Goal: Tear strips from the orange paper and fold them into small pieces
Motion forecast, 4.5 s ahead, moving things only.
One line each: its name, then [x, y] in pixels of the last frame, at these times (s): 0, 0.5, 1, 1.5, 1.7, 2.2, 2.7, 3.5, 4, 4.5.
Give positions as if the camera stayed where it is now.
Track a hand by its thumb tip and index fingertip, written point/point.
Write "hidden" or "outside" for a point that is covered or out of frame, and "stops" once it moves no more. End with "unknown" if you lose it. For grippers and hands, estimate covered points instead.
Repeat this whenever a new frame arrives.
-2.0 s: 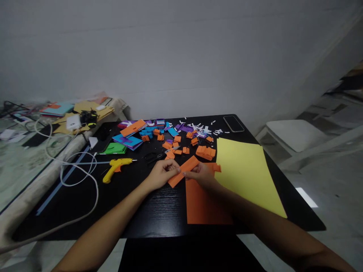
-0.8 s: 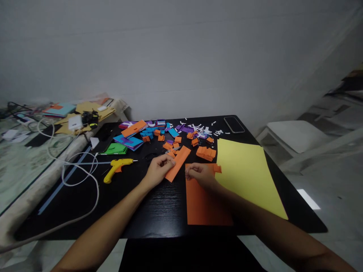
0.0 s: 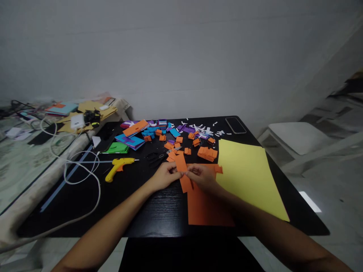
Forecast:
orange paper strip: [183, 173] [185, 167] [185, 163] [183, 162] [183, 170] [184, 173] [184, 176] [184, 173] [185, 173] [186, 177]
left hand: [184, 173]/[181, 176] [184, 169]/[180, 169] [184, 170]/[183, 167] [183, 166]/[176, 158] [184, 168]/[181, 157] [187, 171]/[182, 167] [184, 168]/[183, 166] [183, 165]/[180, 165] [182, 165]/[180, 166] [184, 170]/[183, 170]
right hand: [184, 171]/[187, 175] [187, 167]/[189, 168] [186, 171]/[187, 167] [186, 169]/[190, 165] [186, 169]/[186, 165] [186, 169]/[186, 164] [185, 170]/[186, 165] [184, 172]/[186, 164] [185, 171]/[185, 165] [185, 171]/[185, 167]

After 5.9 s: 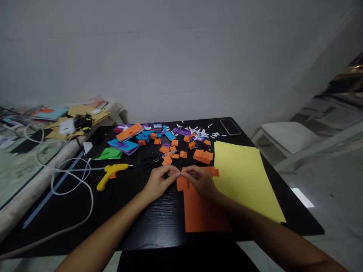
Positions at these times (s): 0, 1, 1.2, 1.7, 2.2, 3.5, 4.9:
orange paper strip: [182, 183] [180, 174] [180, 174] [179, 173] [178, 173] [179, 180] [180, 182]
right hand: [181, 174]/[182, 173] [184, 171]/[183, 166] [184, 171]/[183, 167] [182, 174]/[183, 168] [180, 176]/[183, 170] [179, 178]/[184, 171] [182, 174]/[183, 175]

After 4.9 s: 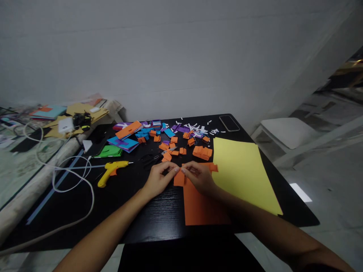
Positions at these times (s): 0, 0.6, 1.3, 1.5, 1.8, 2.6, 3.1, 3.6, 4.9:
orange paper strip: [179, 178] [179, 178] [179, 172] [179, 171] [179, 170] [180, 177] [180, 174] [179, 173] [177, 179]
left hand: [179, 168]/[179, 170] [179, 168]/[179, 170] [178, 168]/[179, 167] [178, 168]/[178, 167] [178, 166]/[177, 166] [184, 173]/[178, 167] [185, 178]/[180, 168] [186, 179]/[181, 169] [177, 167]/[176, 171]

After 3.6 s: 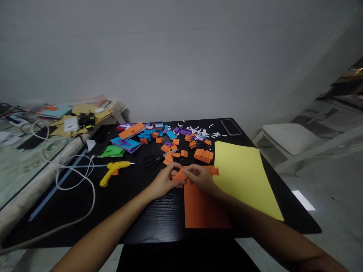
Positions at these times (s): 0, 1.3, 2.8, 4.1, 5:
orange paper strip: [180, 175] [178, 181] [177, 186] [182, 181] [179, 190]
left hand: [187, 181]/[182, 171] [178, 169]/[177, 173] [180, 174]/[178, 176] [174, 173]/[173, 174] [178, 180]/[178, 179]
right hand: [182, 170]/[184, 174] [181, 172]/[183, 174] [182, 176]/[184, 177] [185, 173]/[187, 174] [182, 180]/[183, 180]

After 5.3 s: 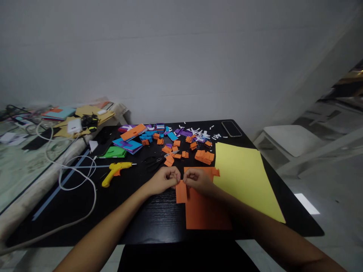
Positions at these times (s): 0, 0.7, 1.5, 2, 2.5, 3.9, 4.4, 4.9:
orange paper strip: [181, 192] [184, 182] [180, 174] [181, 172] [180, 169] [178, 180] [179, 179] [179, 184]
left hand: [178, 182]/[179, 182] [179, 177]/[179, 173] [181, 171]/[177, 175] [181, 172]/[178, 174] [178, 167]/[176, 172] [179, 171]/[180, 171] [180, 171]/[181, 170] [181, 172]/[181, 177]
right hand: [183, 182]/[184, 182] [185, 172]/[187, 174] [182, 177]/[185, 172] [183, 174]/[186, 170] [180, 182]/[180, 169] [182, 175]/[184, 173] [183, 173]/[183, 170] [181, 176]/[185, 177]

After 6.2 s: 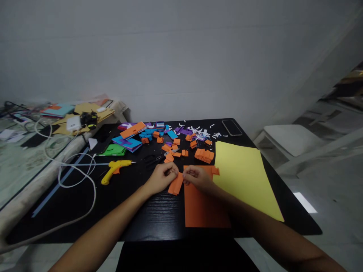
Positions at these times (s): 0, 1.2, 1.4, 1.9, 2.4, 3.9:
orange paper strip: [176, 184] [180, 188] [180, 194] [180, 194] [180, 192] [179, 191]
left hand: [177, 172]/[177, 175] [175, 177]/[175, 181] [177, 181]/[177, 185] stops
right hand: [180, 176]/[184, 177] [182, 179]/[184, 179] [181, 184]/[183, 183] [181, 184]/[183, 183] [180, 183]/[183, 182] [181, 181]/[183, 181]

